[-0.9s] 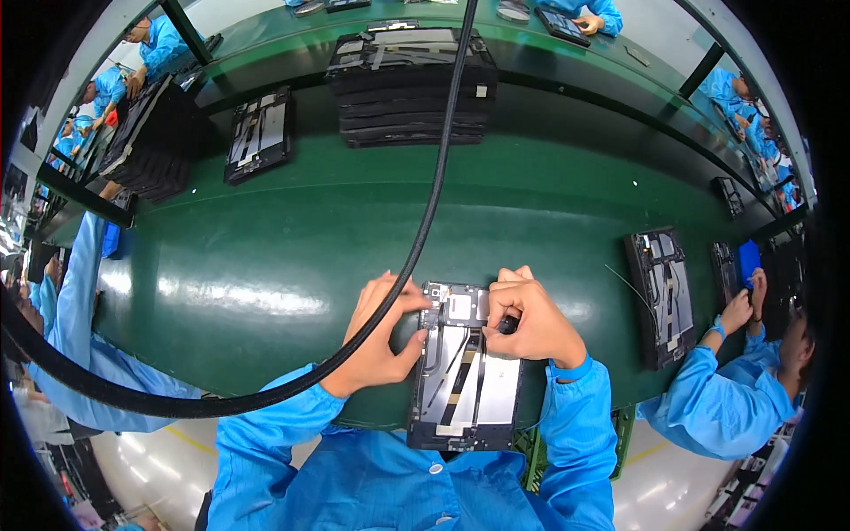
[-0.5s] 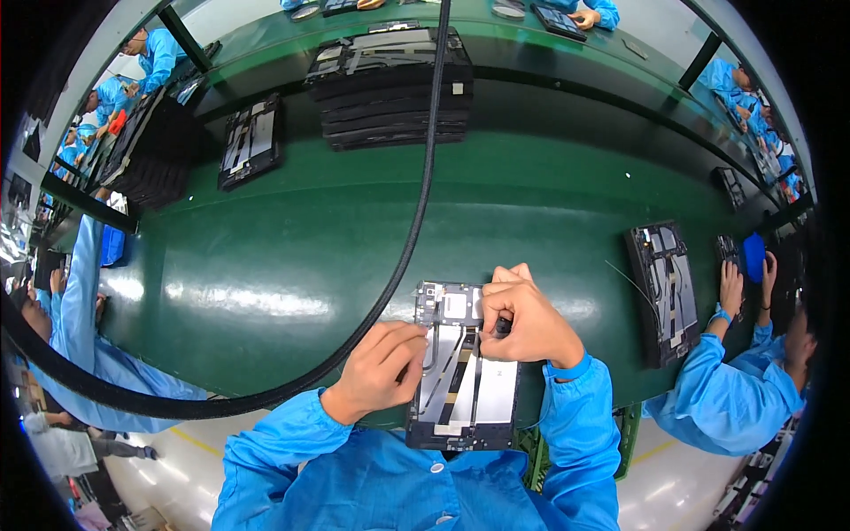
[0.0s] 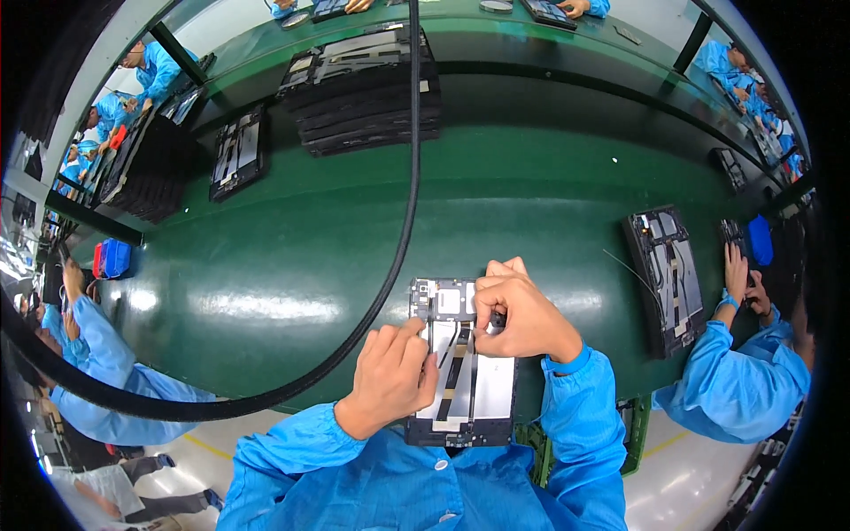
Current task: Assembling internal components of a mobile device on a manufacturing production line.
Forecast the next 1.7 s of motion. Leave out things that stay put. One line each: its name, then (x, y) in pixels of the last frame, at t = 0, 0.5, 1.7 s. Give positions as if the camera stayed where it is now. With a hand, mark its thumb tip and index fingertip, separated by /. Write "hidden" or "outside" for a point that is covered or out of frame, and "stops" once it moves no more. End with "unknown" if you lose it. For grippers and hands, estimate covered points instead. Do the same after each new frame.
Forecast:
thin antenna cable: (450, 320) (461, 319) (503, 322)
left hand: (428, 357)/(418, 354) (421, 355)/(439, 338) (488, 364)/(498, 347)
right hand: (483, 340)/(494, 333) (492, 330)/(499, 324) (518, 329)/(523, 319)

